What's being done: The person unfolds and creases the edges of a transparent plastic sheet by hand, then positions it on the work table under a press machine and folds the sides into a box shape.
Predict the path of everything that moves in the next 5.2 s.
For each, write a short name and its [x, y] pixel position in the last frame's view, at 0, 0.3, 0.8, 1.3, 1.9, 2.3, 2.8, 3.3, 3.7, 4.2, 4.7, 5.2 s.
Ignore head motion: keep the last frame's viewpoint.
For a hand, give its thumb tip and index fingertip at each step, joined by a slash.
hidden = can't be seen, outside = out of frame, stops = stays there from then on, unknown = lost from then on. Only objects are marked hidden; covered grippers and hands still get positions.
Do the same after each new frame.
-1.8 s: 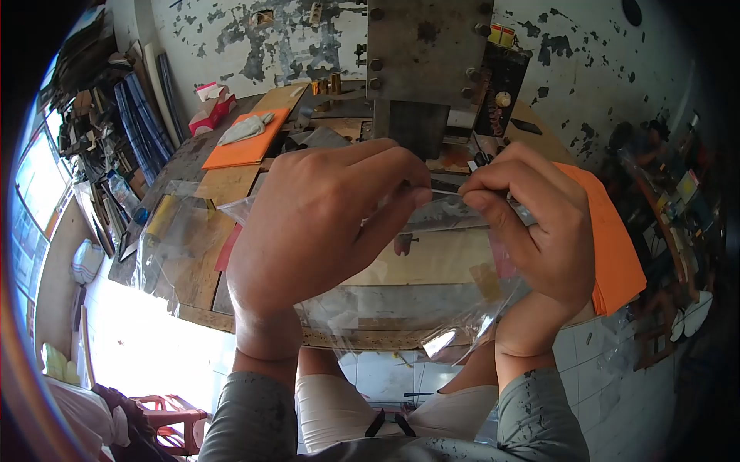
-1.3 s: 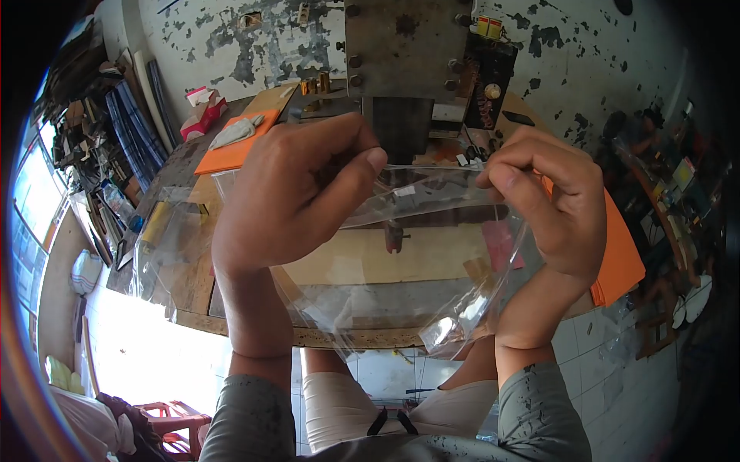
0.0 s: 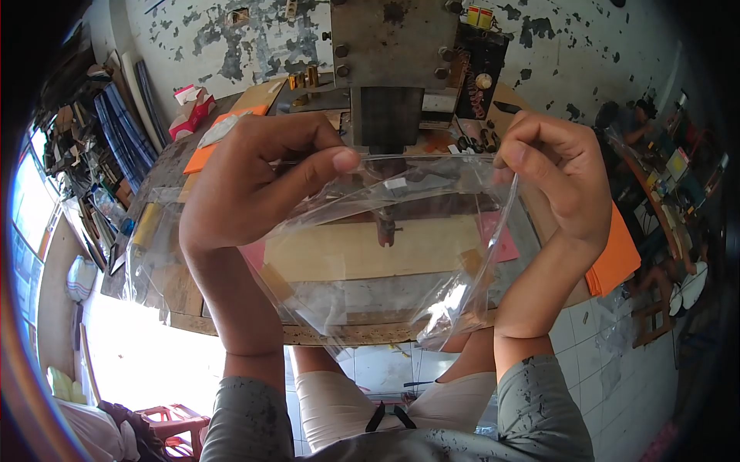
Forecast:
transparent plastic sheet: [387, 243] [386, 237] [388, 258] [393, 248] [397, 247] [400, 257] [399, 251] [385, 255] [382, 254] [395, 255] [394, 254] [381, 245]
left hand: [350, 158]/[329, 176] [344, 146]/[316, 173] [397, 173]/[370, 184] [374, 163]/[359, 172] [361, 150]/[346, 158] [381, 152]/[362, 170] [356, 142]/[348, 151] [366, 148]/[354, 161] [370, 146]/[360, 162] [371, 147]/[359, 160] [354, 123]/[336, 151] [312, 98]/[303, 133]
right hand: [507, 147]/[501, 161] [548, 120]/[514, 135] [448, 192]/[456, 169] [478, 166]/[484, 162] [465, 166]/[465, 174] [433, 187]/[443, 170] [441, 169]/[446, 164] [426, 175]/[433, 167] [426, 181]/[432, 170] [437, 177]/[438, 172] [444, 178]/[450, 174] [464, 174]/[469, 172]

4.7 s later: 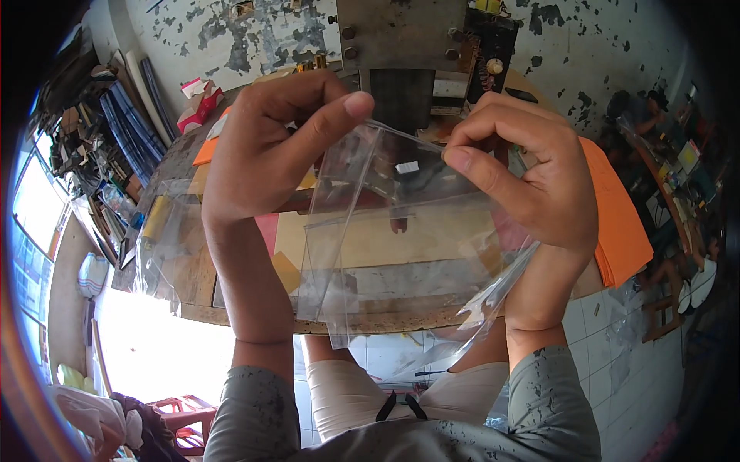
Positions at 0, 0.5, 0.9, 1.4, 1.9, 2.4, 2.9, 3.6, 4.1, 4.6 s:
transparent plastic sheet: [407, 238] [393, 228] [385, 215] [406, 196] [413, 220] [414, 223] [419, 204] [412, 198] [410, 201] [411, 204]
left hand: [364, 101]/[345, 132] [319, 78]/[311, 115] [242, 66]/[252, 104] [226, 49]/[366, 150] [345, 169]/[346, 167] [365, 145]/[368, 132] [315, 124]/[314, 116] [303, 80]/[313, 101] [302, 84]/[318, 85] [313, 67]/[313, 93]
right hand: [458, 159]/[464, 155] [479, 155]/[484, 153] [498, 144]/[502, 141] [571, 100]/[576, 86] [540, 210]/[535, 182] [503, 164]/[493, 123] [516, 129]/[521, 131] stops

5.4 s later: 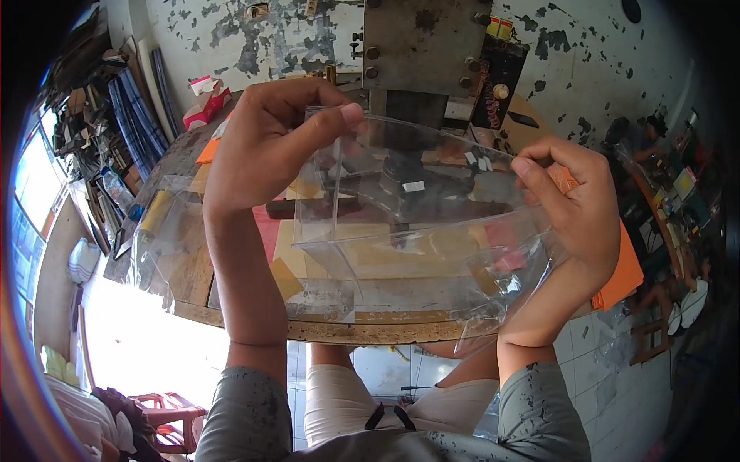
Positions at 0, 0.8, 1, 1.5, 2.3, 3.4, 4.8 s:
transparent plastic sheet: [422, 226] [423, 224] [420, 224] [422, 220] [413, 217] [412, 237] [401, 220]
left hand: [354, 110]/[355, 121] [354, 96]/[351, 125] [346, 89]/[339, 123] [344, 73]/[327, 125] [367, 122]/[360, 88] [421, 170]/[404, 160] [356, 139]/[336, 98]
right hand: [518, 160]/[525, 165] [521, 158]/[524, 164] [521, 158]/[523, 162] [522, 156]/[524, 162] [501, 158]/[508, 159] [457, 175]/[470, 172] [477, 209]/[514, 133]

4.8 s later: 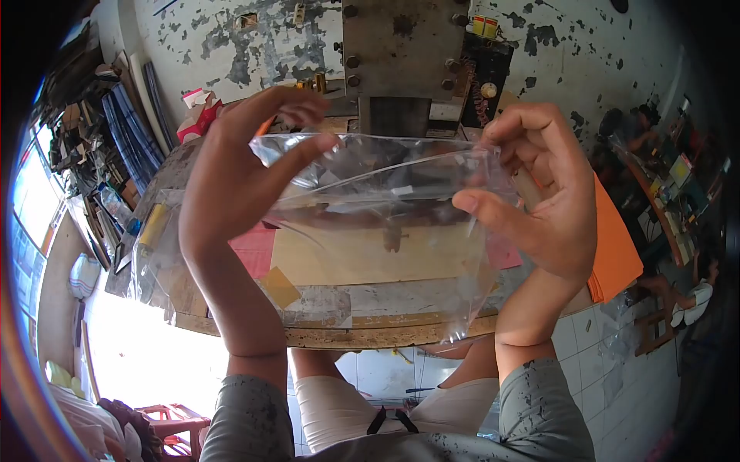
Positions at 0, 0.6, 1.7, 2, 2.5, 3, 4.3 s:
transparent plastic sheet: [384, 225] [367, 218] [371, 230] [381, 224] [380, 232] [386, 237] [386, 231]
left hand: [337, 149]/[317, 109] [349, 135]/[346, 91] [362, 145]/[368, 132] [352, 126]/[355, 114] [372, 165]/[370, 115] [373, 142]/[375, 142] [380, 131]/[390, 125]
right hand: [458, 211]/[492, 132] [429, 218]/[452, 142] [456, 196]/[465, 176] [455, 191]/[466, 164] [462, 183]/[457, 165] [460, 190]/[453, 176] [458, 172]/[456, 155]

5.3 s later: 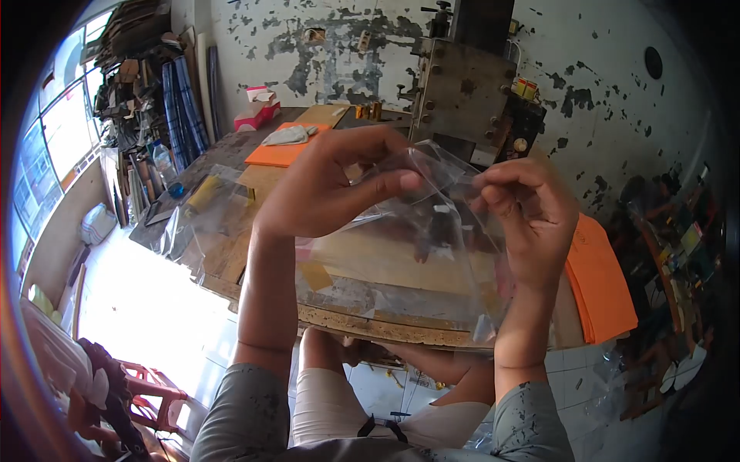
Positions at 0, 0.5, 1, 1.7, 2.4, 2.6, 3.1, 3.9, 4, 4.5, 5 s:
transparent plastic sheet: [410, 237] [332, 334] [294, 365] [343, 354] [325, 345] [324, 338] [376, 385] [341, 376] [326, 383] [357, 404] [357, 388]
left hand: [413, 189]/[410, 165] [237, 223]/[221, 175] [165, 244]/[158, 181] [162, 249]/[176, 196] [196, 223]/[214, 196] [206, 207]/[222, 181] [298, 217]/[321, 213] [211, 372]/[209, 346] [274, 387]/[269, 361] [344, 386]/[349, 381] [356, 380]/[367, 377]
right hand: [488, 191]/[490, 172] [432, 381]/[457, 211] [441, 398]/[443, 239] [515, 315]/[526, 242] [495, 316]/[495, 234] [490, 314]/[489, 237] [475, 380]/[482, 194] [398, 372]/[393, 326] [381, 385]/[373, 343] [409, 393]/[394, 372] [410, 387]/[415, 375]

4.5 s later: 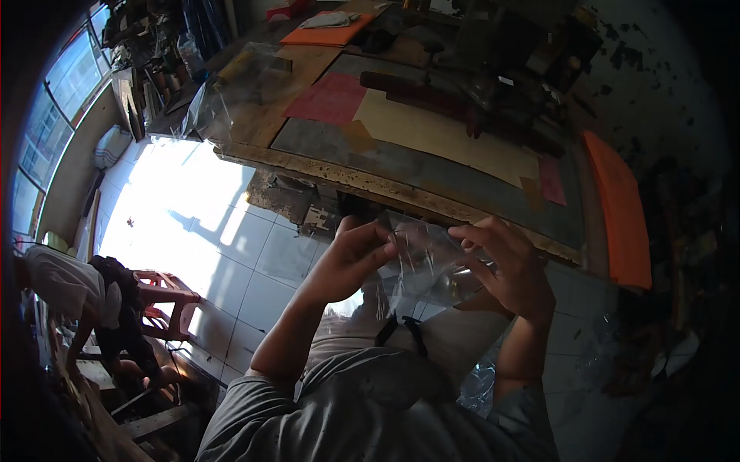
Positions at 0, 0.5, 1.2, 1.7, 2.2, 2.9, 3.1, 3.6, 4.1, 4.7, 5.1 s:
transparent plastic sheet: [402, 275] [405, 254] [459, 278] [450, 288] [465, 276] [459, 266] [445, 257] [448, 241] [442, 240] [431, 241] [420, 222]
left hand: [390, 251]/[394, 247] [410, 239]/[420, 239] [456, 259]/[468, 242] [466, 256]/[470, 236] [417, 264]/[417, 248] [402, 252]/[401, 238] [390, 208]/[386, 193] [403, 162]/[399, 157] [409, 153]/[402, 141] [413, 160]/[417, 152] [386, 125]/[392, 117]
right hand: [463, 266]/[456, 231] [461, 261]/[469, 246] [493, 253]/[504, 222] [476, 250]/[477, 228] [520, 225]/[515, 216] [538, 208]/[529, 208] [561, 196]/[550, 196] [563, 187]/[552, 186] [530, 204]/[535, 167] [483, 243]/[486, 231] [523, 234]/[524, 234]

